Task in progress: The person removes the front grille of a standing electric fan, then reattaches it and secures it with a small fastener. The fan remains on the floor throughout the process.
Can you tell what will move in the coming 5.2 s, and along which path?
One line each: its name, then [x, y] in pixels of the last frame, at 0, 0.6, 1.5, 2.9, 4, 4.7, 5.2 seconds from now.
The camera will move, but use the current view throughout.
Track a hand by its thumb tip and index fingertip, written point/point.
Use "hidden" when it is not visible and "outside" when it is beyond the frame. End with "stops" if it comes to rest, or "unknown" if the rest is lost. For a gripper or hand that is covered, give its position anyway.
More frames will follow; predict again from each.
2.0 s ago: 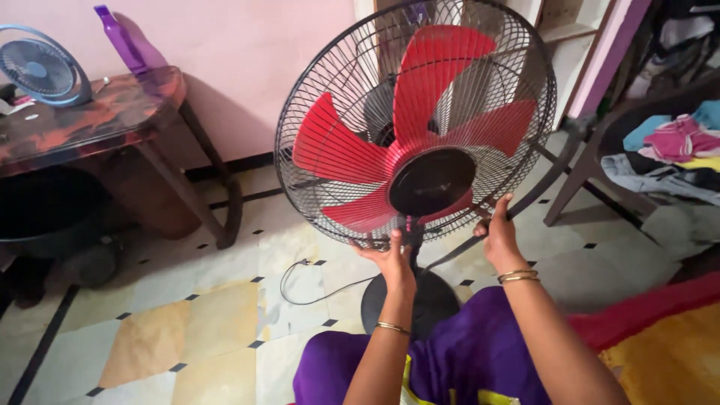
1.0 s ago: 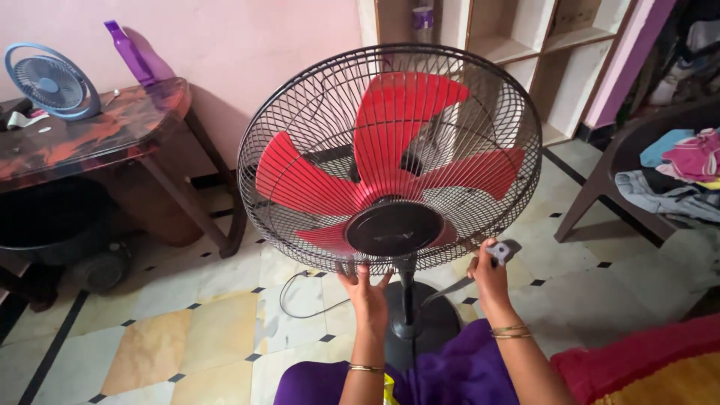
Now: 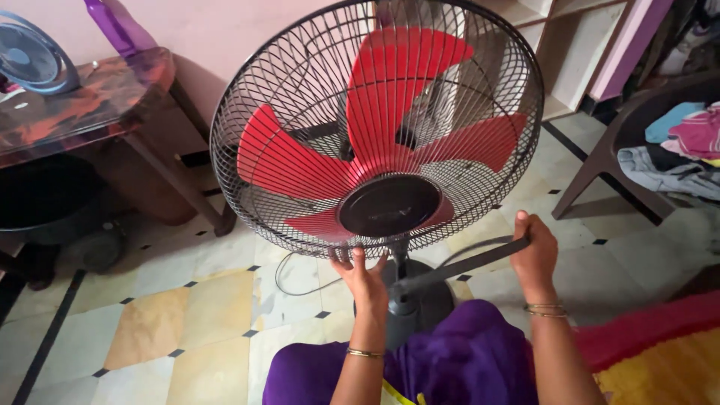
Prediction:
black plastic fan rim ring: [478, 261] [579, 159] outside [350, 6] [423, 30] [300, 367] [360, 362]
right hand: [520, 216]/[521, 231] [607, 151]/[607, 139] outside [380, 4]/outside [412, 49]/[424, 24] [339, 385]/[319, 347] [589, 362]/[588, 362]

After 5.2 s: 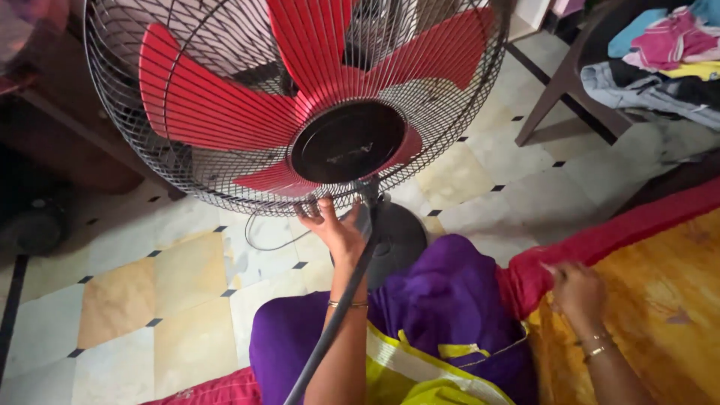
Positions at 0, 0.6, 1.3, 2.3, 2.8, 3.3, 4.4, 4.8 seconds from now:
black plastic fan rim ring: [343, 304] [348, 295] [537, 6] outside outside outside outside outside
right hand: [552, 270]/[551, 270] [378, 248]/[363, 229] outside outside outside outside outside outside

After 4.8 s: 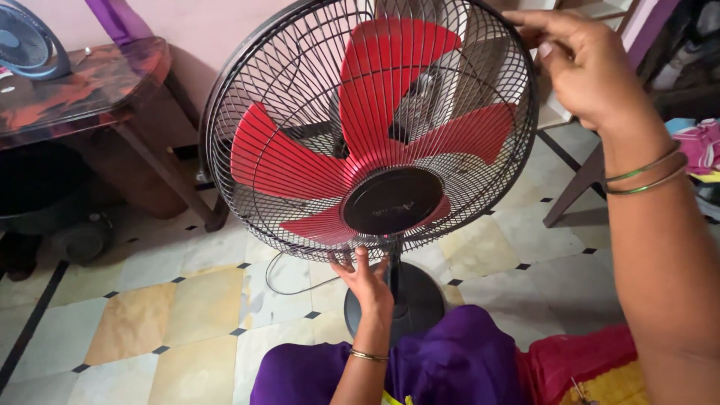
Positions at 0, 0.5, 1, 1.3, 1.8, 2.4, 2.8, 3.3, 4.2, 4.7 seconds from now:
black plastic fan rim ring: [520, 39] [532, 85] [532, 108] [527, 115] [531, 121] [614, 72] [528, 69] [517, 39] [502, 29] [529, 68]
right hand: [546, 52]/[514, 23] [533, 69]/[538, 52] [535, 124]/[542, 99] [533, 134]/[533, 123] [532, 133]/[532, 122] [599, 87]/[613, 54] [531, 48]/[525, 27] [526, 43]/[519, 21] [516, 50]/[507, 30] [548, 84]/[541, 55]

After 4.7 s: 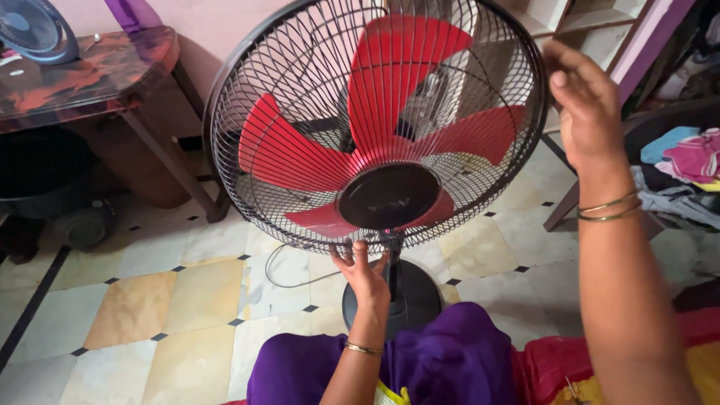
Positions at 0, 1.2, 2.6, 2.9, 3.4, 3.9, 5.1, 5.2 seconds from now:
black plastic fan rim ring: [538, 62] [566, 123] [544, 121] [543, 120] [545, 115] [456, 259] [541, 103] [542, 111]
right hand: [556, 77]/[550, 49] [522, 192]/[518, 186] [482, 202]/[472, 192] [479, 204]/[470, 194] [483, 201]/[474, 191] [503, 204]/[494, 196] outside/[583, 27] outside/[575, 3]

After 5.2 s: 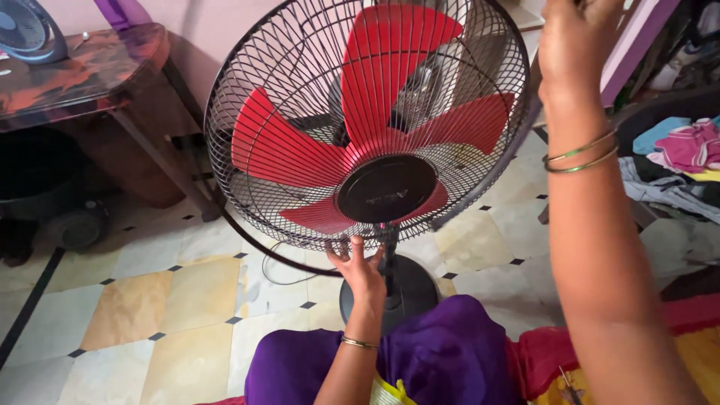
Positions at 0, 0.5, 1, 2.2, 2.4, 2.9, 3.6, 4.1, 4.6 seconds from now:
black plastic fan rim ring: [531, 107] [548, 91] [524, 135] [503, 174] [505, 176] [504, 182] [485, 201] [488, 203] [471, 210]
black wire front fan grille: [386, 188] [387, 190] [385, 188] [392, 183] [394, 184] [396, 186] [404, 200] [402, 216] [406, 206]
left hand: [355, 237]/[328, 243] [356, 237]/[329, 242] [354, 237]/[328, 238] [359, 236]/[332, 242] [361, 237]/[334, 238] [361, 239]/[335, 238] [362, 241]/[332, 239] [360, 239]/[341, 221] [292, 225]/[185, 244]
right hand: outside [564, 111]/[544, 107] [508, 181]/[497, 163] [474, 200]/[461, 184] [475, 205]/[459, 187] [477, 204]/[462, 187] [467, 200]/[465, 185] [464, 199]/[464, 189] [462, 192]/[465, 185]

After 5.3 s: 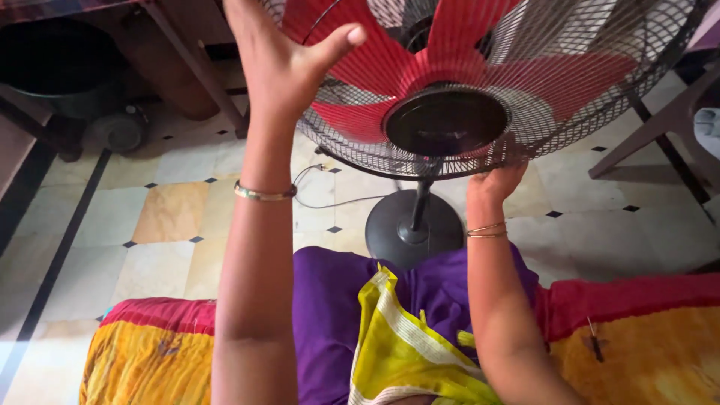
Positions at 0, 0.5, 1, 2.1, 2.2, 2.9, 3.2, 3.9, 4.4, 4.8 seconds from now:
black plastic fan rim ring: [529, 155] [508, 150] [499, 147] [465, 163] [462, 164] [459, 168] [462, 168] [459, 169] [450, 173] [452, 171]
black wire front fan grille: [446, 121] [436, 132] [434, 134] [445, 126] [446, 131] [462, 129] [463, 128] [464, 130] [453, 141] [456, 139]
left hand: [358, 40]/outside [372, 35]/outside [369, 26]/outside [333, 115]/[260, 81] [336, 123]/[264, 84] [329, 133]/[291, 121] [328, 132]/[290, 122] [328, 136]/[295, 131] [321, 138]/[323, 125] [319, 138]/[324, 124]
right hand: [515, 146]/[521, 140] [496, 147]/[477, 130] [479, 151]/[464, 135] [499, 147]/[481, 131] [493, 146]/[481, 129] [494, 146]/[477, 130] [496, 145]/[478, 130] [500, 146]/[480, 130] [493, 156]/[481, 143] [497, 152]/[488, 136]

